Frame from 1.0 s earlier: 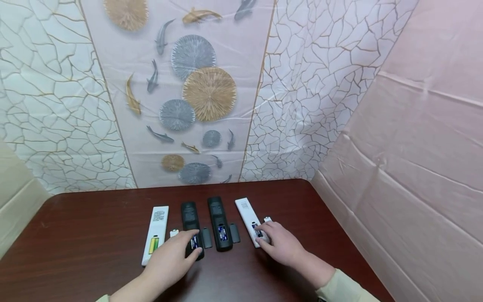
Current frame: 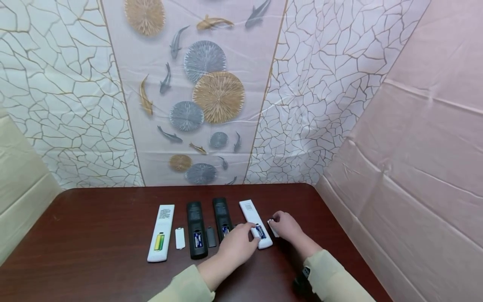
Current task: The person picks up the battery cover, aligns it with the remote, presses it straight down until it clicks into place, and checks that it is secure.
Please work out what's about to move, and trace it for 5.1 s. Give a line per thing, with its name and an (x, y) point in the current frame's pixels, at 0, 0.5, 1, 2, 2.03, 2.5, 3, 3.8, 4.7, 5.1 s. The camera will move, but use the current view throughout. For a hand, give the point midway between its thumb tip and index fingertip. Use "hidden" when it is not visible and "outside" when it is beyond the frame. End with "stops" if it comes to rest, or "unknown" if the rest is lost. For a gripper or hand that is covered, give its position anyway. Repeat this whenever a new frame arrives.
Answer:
white remote control: (255, 222) (255, 222) (254, 221) (256, 223) (256, 223) (259, 221) (259, 222) (256, 215) (245, 216) (244, 216)
white battery cover: (273, 228) (275, 230) (275, 230) (275, 229) (275, 229) (275, 229) (275, 228) (274, 227) (265, 223) (262, 220)
left hand: (262, 232) (269, 225) (267, 217) (262, 207) (262, 207) (262, 209) (255, 210) (253, 202) (242, 198) (241, 199)
right hand: (276, 218) (276, 221) (278, 221) (277, 222) (277, 222) (278, 222) (278, 222) (277, 220) (269, 214) (266, 212)

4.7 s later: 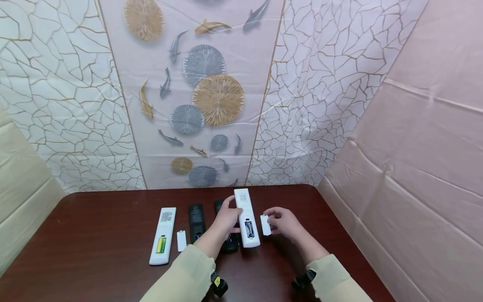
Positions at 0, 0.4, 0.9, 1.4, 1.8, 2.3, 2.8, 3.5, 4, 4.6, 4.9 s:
white battery cover: (266, 225) (263, 222) (251, 228) (249, 231) (249, 231) (249, 232) (249, 235) (249, 235) (250, 234) (250, 234) (254, 233)
right hand: (270, 216) (268, 214) (256, 217) (255, 221) (256, 221) (256, 223) (257, 220) (257, 213) (257, 213) (258, 211) (262, 213)

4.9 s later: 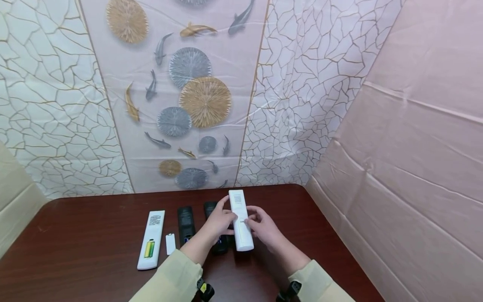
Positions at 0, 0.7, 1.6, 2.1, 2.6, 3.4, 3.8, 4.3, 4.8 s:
white remote control: (241, 220) (251, 219) (249, 219) (247, 221) (240, 216) stops
left hand: (238, 204) (247, 205) (244, 213) (245, 216) (240, 204) (228, 207) (222, 207) stops
right hand: (251, 213) (263, 220) (262, 223) (262, 224) (257, 223) (241, 221) (233, 227) (233, 233) (232, 233)

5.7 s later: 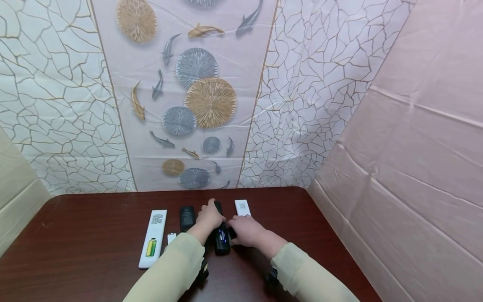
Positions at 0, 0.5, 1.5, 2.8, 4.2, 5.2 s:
black battery cover: (232, 236) (232, 237) (237, 231) (225, 234) stops
left hand: (223, 207) (217, 206) (219, 201) (221, 200) stops
right hand: (234, 234) (234, 229) (241, 221) (229, 224) (232, 213) (231, 212)

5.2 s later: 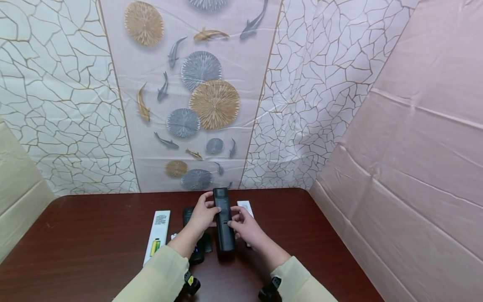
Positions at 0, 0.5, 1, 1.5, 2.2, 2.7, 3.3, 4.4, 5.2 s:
black remote control: (223, 221) (227, 220) (234, 224) (235, 225) (225, 222) stops
black remote control: (188, 222) (188, 222) (188, 222) (188, 222) (188, 222) (188, 222) (188, 222) (193, 238) (195, 235)
left hand: (222, 198) (222, 200) (224, 204) (223, 206) (222, 206) (215, 207) (205, 209) (198, 215) (197, 215)
right hand: (234, 213) (238, 217) (245, 219) (247, 220) (244, 219) (238, 218) (228, 220) (211, 238) (211, 237)

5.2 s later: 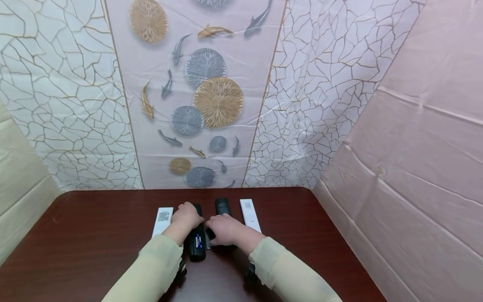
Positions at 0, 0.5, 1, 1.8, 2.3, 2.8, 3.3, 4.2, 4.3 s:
black remote control: (197, 232) (196, 234) (197, 229) (199, 222) (203, 222) stops
black battery cover: (209, 239) (209, 239) (209, 240) (213, 230) (211, 232) (205, 232) stops
right hand: (214, 235) (213, 233) (212, 229) (218, 218) (215, 220) (210, 219) stops

